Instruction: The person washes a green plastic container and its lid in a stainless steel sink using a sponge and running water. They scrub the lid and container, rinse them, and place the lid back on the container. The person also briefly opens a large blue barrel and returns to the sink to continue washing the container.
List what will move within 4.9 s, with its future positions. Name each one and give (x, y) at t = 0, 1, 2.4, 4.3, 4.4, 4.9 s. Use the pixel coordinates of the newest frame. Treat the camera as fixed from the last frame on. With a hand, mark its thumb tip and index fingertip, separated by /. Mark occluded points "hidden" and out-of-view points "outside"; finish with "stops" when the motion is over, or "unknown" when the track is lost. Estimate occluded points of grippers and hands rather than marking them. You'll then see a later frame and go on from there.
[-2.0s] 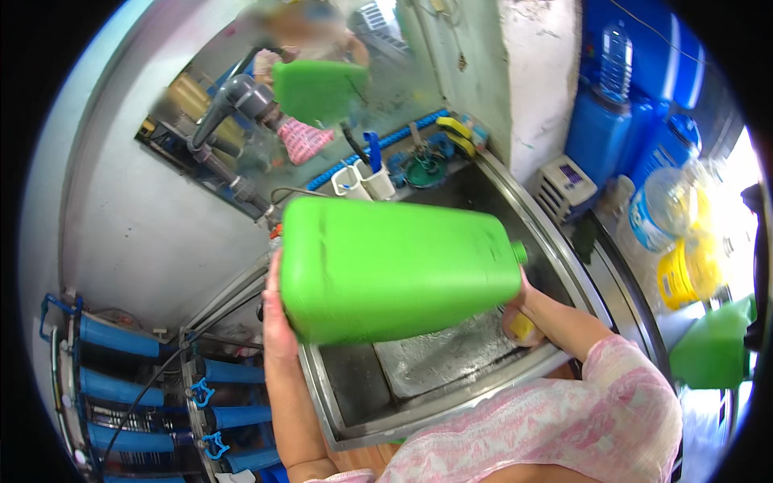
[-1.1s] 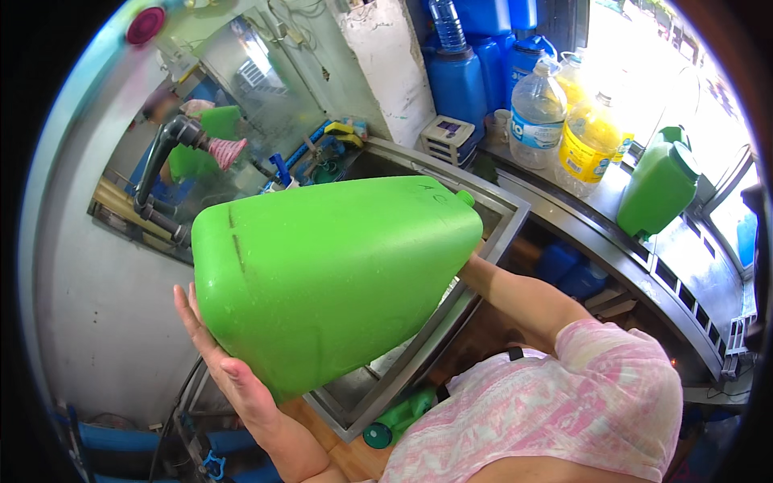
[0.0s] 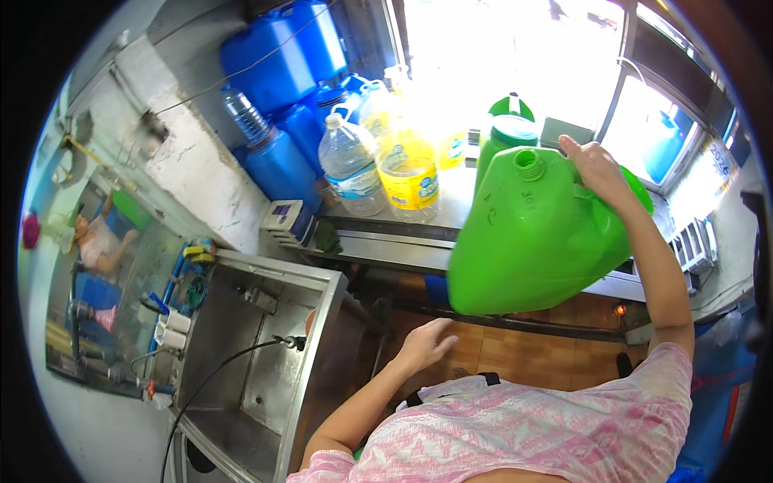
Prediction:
green plastic jerrycan: (537, 235) (576, 230) (552, 180) stops
large round green lid: hidden hidden hidden (240, 377) (247, 379) (252, 402)
long purple plastic seal strip: hidden hidden hidden (266, 386) (273, 386) (253, 416)
left hand: (453, 337)/(450, 322) (573, 266)/(576, 199) (401, 308)/(372, 275) (269, 394)/(245, 375) (271, 395)/(256, 376) (263, 408)/(261, 404)
right hand: (562, 137)/(583, 178) (608, 267)/(603, 264) (517, 255)/(539, 249) (273, 368)/(262, 363) (277, 369)/(263, 366) (281, 275)/(276, 271)

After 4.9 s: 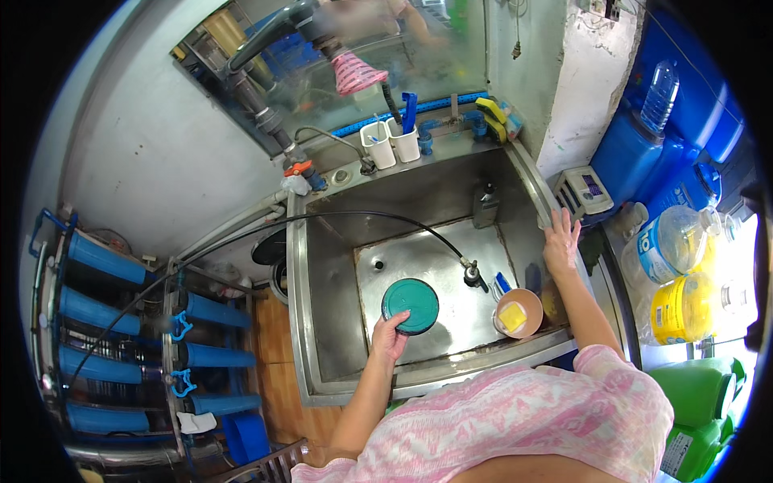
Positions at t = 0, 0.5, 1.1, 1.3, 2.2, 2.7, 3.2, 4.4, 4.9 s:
large round green lid: (409, 305) (415, 302) (414, 299) (406, 296) (405, 301) (408, 312) (376, 287) (393, 305) (414, 267)
small metal knife: hidden hidden (427, 279) (418, 283) (435, 268) (434, 277) hidden (436, 287) (455, 269)
long purple plastic seal strip: (385, 304) (396, 298) (403, 291) (403, 293) (385, 295) (390, 303) (402, 334) (261, 306) (276, 280)
left hand: (406, 312)/(404, 301) (418, 305)/(411, 292) (424, 303)/(418, 295) (419, 307)/(415, 300) (402, 294)/(394, 285) (406, 304)/(398, 293) (362, 288)/(364, 279) (247, 304)/(252, 308) (282, 281)/(268, 283)
right hand: (551, 238)/(550, 228) (442, 295)/(432, 281) (436, 290)/(430, 281) (432, 295)/(425, 287) (427, 278)/(427, 279) (429, 289)/(430, 292) (421, 357)/(420, 357) (421, 293)/(421, 289) (446, 277)/(445, 273)

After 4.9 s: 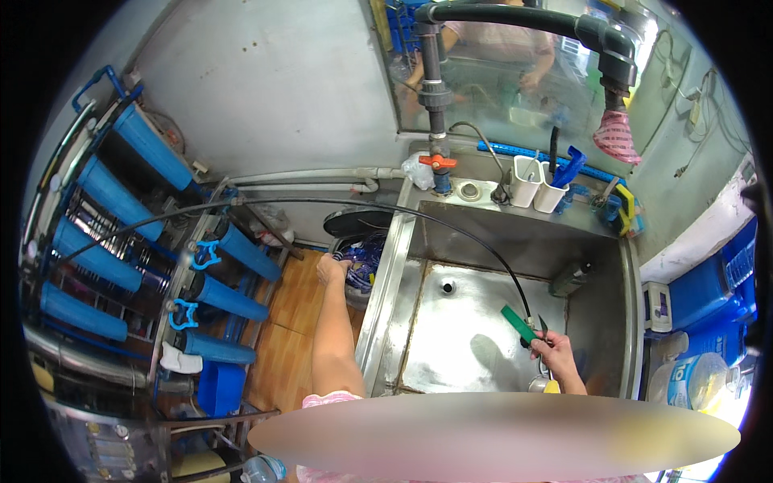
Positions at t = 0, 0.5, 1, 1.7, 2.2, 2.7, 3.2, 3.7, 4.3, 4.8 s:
large round green lid: (519, 325) (585, 245) (586, 215) stops
small green cap: hidden (335, 254) (463, 303) (509, 331) (503, 343) (500, 344) (491, 335) (496, 341) (499, 341) (507, 363)
small metal knife: (543, 337) hidden hidden (534, 333) (527, 332) (521, 330) (524, 332) (526, 339) (526, 332) (542, 331)
small purple plastic seal: hidden hidden (458, 305) (504, 331) (500, 341) (494, 342) (486, 335) (492, 339) (495, 339) (524, 335)
left hand: (349, 263)/(332, 257) (325, 242)/(332, 247) (450, 293)/(458, 296) (500, 322)/(504, 326) (503, 347)/(501, 344) (499, 355)/(495, 345) (494, 347)/(487, 338) (499, 351)/(492, 343) (500, 352)/(495, 344) (510, 368)/(503, 367)
right hand: (533, 341)/(532, 337) (582, 275)/(580, 266) (582, 236)/(584, 225) (520, 331)/(520, 326) (511, 348)/(516, 342) (509, 333)/(511, 335) (510, 333)/(512, 329) (508, 343)/(504, 338) (510, 340)/(511, 342) (528, 326)/(528, 329)

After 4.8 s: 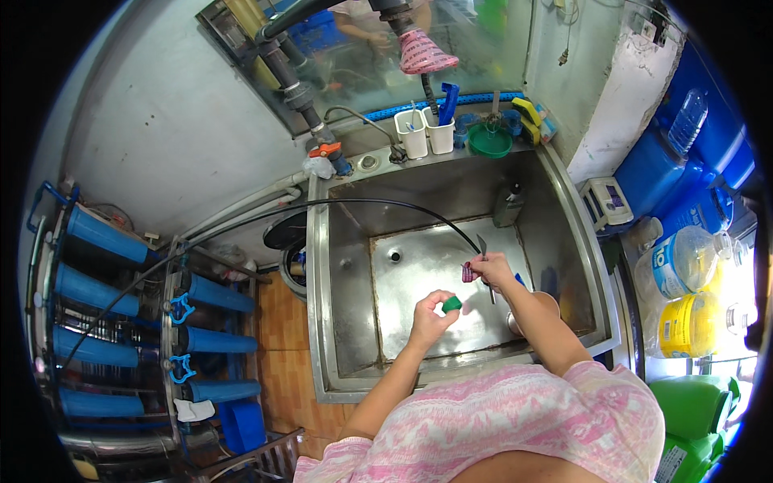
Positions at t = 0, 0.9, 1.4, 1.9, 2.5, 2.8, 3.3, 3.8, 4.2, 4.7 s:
large round green lid: (490, 139) (490, 139) (490, 139) (490, 139) (490, 139) (490, 139) (490, 139) (490, 139) (490, 140) (460, 243)
small green cap: (452, 304) (426, 302) (389, 306) (302, 288) hidden hidden hidden hidden hidden hidden
small metal knife: (486, 263) (447, 262) (433, 274) (419, 286) (532, 232) (575, 226) hidden hidden hidden hidden
small purple plastic seal: (469, 273) (432, 279) (392, 287) (308, 270) hidden hidden hidden hidden hidden hidden
left hand: (456, 308)/(449, 309) (423, 275)/(429, 276) (389, 285)/(395, 282) (301, 267)/(302, 267) (292, 251)/(287, 254) (279, 248)/(280, 256) (284, 261)/(279, 257) (448, 224)/(458, 218) (481, 176)/(487, 153) (449, 225)/(452, 227)
right hand: (470, 264)/(471, 266) (428, 269)/(426, 263) (395, 289)/(383, 267) (414, 288)/(405, 274) (535, 246)/(534, 233) (575, 238)/(576, 234) (568, 242)/(572, 229) (538, 329)/(533, 331) (533, 343)/(526, 342) (528, 320)/(512, 322)

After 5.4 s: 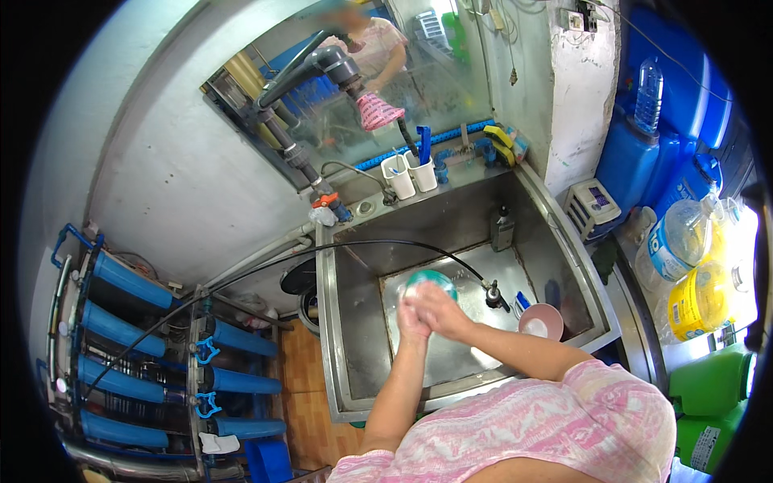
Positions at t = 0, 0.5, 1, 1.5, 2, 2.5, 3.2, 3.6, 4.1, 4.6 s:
large round green lid: (431, 290) (418, 292) (431, 296) (440, 315) (450, 309) (454, 303) (424, 286) (430, 292) (446, 288) (372, 238)
yellow scrub sponge: (423, 297) (429, 296) (453, 275) (453, 305) (445, 297) (451, 282) (440, 309) (443, 314) (484, 304) (527, 334)
left hand: (401, 288)/(421, 279) (392, 285)/(412, 277) (401, 290)/(420, 279) (428, 295)/(443, 306) (431, 291)/(428, 304) (439, 303)/(435, 312) (427, 302)/(436, 297) (435, 305)/(442, 302) (433, 298)/(432, 302) (360, 229)/(351, 223)
right hand: (423, 312)/(410, 303) (429, 308)/(419, 299) (437, 281)/(445, 264) (436, 307)/(451, 302) (447, 302)/(443, 293) (457, 288)/(451, 278) (447, 314)/(442, 304) (448, 322)/(441, 313) (493, 314)/(491, 308) (536, 339)/(533, 334)

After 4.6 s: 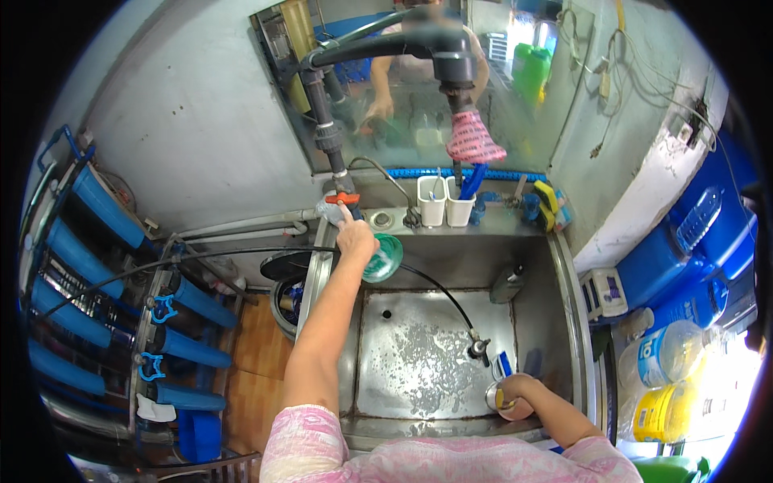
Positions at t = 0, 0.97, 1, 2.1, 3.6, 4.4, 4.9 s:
large round green lid: (380, 257) (443, 293) (443, 291) (432, 271) (452, 246) (433, 262) (454, 284)
left hand: (370, 242)/(362, 232) (438, 289)/(435, 279) (439, 287)/(435, 276) (411, 268)/(407, 261) (421, 253)/(450, 259) (404, 246)/(420, 245) (417, 249)/(434, 249)
right hand: (508, 405)/(506, 398) (457, 219)/(441, 215) (454, 219)/(442, 215) (426, 243)/(429, 245) (474, 224)/(465, 225) (431, 239)/(436, 236) (419, 256)/(413, 249)

